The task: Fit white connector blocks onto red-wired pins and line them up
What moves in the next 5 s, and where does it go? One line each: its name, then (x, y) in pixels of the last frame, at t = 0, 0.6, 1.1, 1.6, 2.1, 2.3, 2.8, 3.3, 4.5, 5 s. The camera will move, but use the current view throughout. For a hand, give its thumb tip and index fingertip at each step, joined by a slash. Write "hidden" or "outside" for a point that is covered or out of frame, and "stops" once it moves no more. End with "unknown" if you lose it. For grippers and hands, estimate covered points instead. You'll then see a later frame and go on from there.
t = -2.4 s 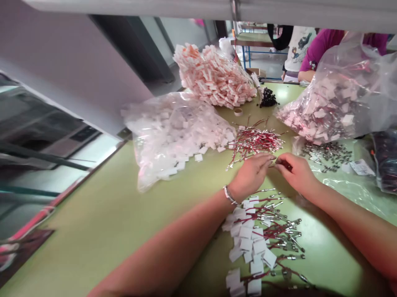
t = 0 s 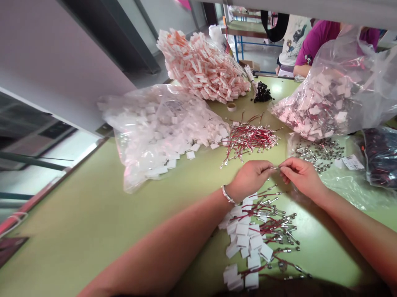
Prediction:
red wire with metal pin: (275, 168) (268, 166) (275, 166) (274, 177) (257, 179) stops
red wire with metal pin: hidden hidden hidden hidden hidden hidden hidden hidden (254, 150) (272, 166)
left hand: (274, 170)/(273, 177) (268, 167)/(267, 171) (275, 168)/(275, 173) (274, 181)/(268, 183) (238, 140)/(243, 142) (244, 149)/(243, 153) (244, 150)/(244, 155) (252, 141)/(254, 139) (252, 151)/(253, 154) (274, 166)/(273, 175)
right hand: (279, 170)/(279, 172) (306, 154)/(303, 154) (283, 166)/(278, 167) (279, 178)/(279, 185) (289, 162)/(287, 164) (304, 155)/(304, 154) (304, 155)/(304, 155) (305, 154)/(305, 154) (309, 153)/(309, 155) (287, 164)/(288, 165)

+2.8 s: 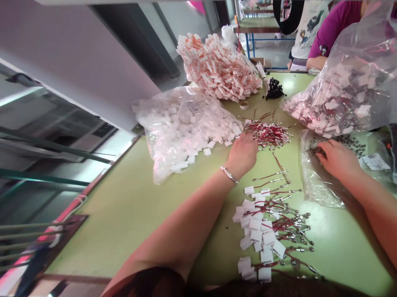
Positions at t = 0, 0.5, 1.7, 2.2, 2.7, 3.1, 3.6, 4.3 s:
red wire with metal pin: hidden hidden (266, 147) (285, 163) (290, 166) (291, 167) (277, 180) (277, 180)
left hand: (257, 147)/(257, 152) (265, 137)/(266, 136) (264, 148)/(266, 151) (287, 163)/(286, 172) (289, 166)/(288, 175) (290, 168)/(289, 174) (281, 161)/(275, 162) (249, 146)/(252, 146)
right hand: (319, 152)/(319, 152) (320, 152)/(320, 151) (325, 151)/(324, 153) (301, 161)/(302, 162) (294, 167)/(297, 168) (296, 172)/(297, 170) (292, 167)/(293, 169) (331, 144)/(330, 145)

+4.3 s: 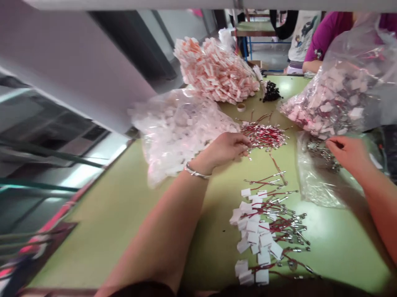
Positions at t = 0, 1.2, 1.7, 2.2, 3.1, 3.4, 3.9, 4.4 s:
red wire with metal pin: (249, 148) (274, 154) (289, 167) (284, 171) (270, 183) hidden hidden hidden
red wire with metal pin: hidden hidden hidden hidden (281, 160) (287, 165) (287, 167) (274, 170)
left hand: (246, 149)/(250, 148) (274, 154)/(275, 163) (288, 169)/(285, 179) (280, 174)/(276, 177) (280, 159)/(282, 168) (287, 167)/(283, 178) (284, 169)/(282, 177) (259, 149)/(262, 147)
right hand: (327, 145)/(326, 147) (323, 152)/(321, 150) (294, 165)/(296, 165) (287, 171)/(290, 174) (315, 151)/(309, 150) (295, 167)/(288, 168) (294, 172)/(288, 174) (292, 175)/(284, 174)

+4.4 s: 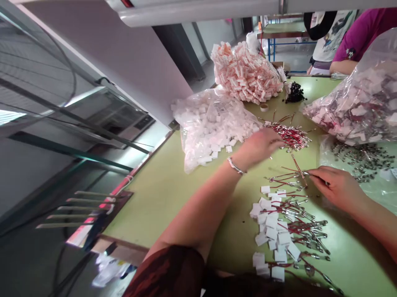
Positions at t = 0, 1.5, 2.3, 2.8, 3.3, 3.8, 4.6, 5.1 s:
red wire with metal pin: hidden (265, 150) (275, 141) (308, 163) (310, 167) (306, 175) (289, 176) (289, 176)
red wire with metal pin: hidden hidden hidden hidden hidden hidden (294, 155) (307, 167)
left hand: (282, 148)/(284, 147) (267, 145)/(264, 148) (276, 139)/(276, 143) (308, 164)/(303, 173) (310, 167)/(302, 177) (299, 175)/(296, 180) (297, 154)/(299, 164) (306, 168)/(301, 177)
right hand: (313, 178)/(304, 175) (363, 148)/(360, 149) (341, 160)/(338, 158) (320, 166)/(313, 166) (315, 171)/(309, 172) (311, 177)/(306, 183) (340, 156)/(339, 156) (314, 170)/(311, 172)

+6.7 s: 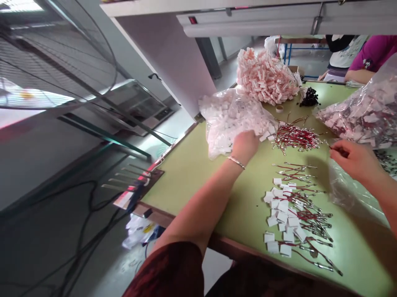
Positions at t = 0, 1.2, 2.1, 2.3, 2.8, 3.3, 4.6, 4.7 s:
red wire with metal pin: (329, 146) (303, 167) (312, 193) hidden hidden hidden hidden hidden
white connector block: hidden (288, 161) (299, 191) (298, 193) hidden hidden hidden hidden
red wire with metal pin: hidden hidden hidden hidden hidden (295, 160) (305, 161) (307, 162)
left hand: (260, 137)/(256, 141) (291, 165)/(291, 160) (280, 151)/(279, 146) (261, 140)/(261, 144) (244, 132)/(245, 134) (262, 140)/(263, 135) (265, 146)/(269, 144) (273, 147)/(275, 145)
right hand: (330, 154)/(330, 153) (303, 169)/(300, 173) (310, 195)/(311, 202) (309, 178)/(306, 187) (297, 163)/(298, 166) (296, 161)/(296, 164) (305, 161)/(302, 166) (304, 162)/(305, 170)

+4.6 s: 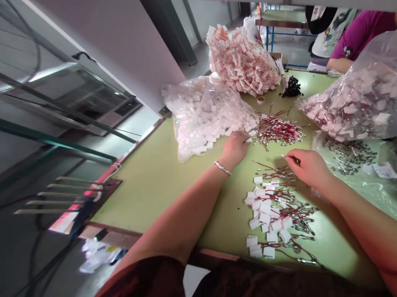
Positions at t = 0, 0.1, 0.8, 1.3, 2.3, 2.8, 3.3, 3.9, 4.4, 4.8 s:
red wire with metal pin: (289, 158) (291, 159) (287, 162) (289, 174) hidden hidden hidden hidden hidden hidden
white connector block: (249, 140) (254, 142) (274, 158) (277, 164) hidden hidden hidden hidden hidden hidden
red wire with metal pin: hidden hidden hidden hidden (261, 163) (261, 165) (262, 170) (269, 155) (275, 162) (271, 167)
white connector block: hidden hidden hidden hidden hidden hidden hidden (235, 153) (254, 162) (257, 170)
left hand: (247, 143)/(251, 141) (255, 144)/(257, 142) (273, 159)/(280, 158) (278, 166)/(279, 164) (224, 133)/(226, 135) unknown
right hand: (288, 158)/(286, 163) (287, 159)/(289, 167) (285, 164)/(287, 172) (276, 168)/(286, 176) (266, 165)/(269, 166) (263, 164)/(265, 168) (270, 169)/(271, 171) (273, 158)/(271, 161) (276, 165)/(278, 171) (273, 169)/(275, 176)

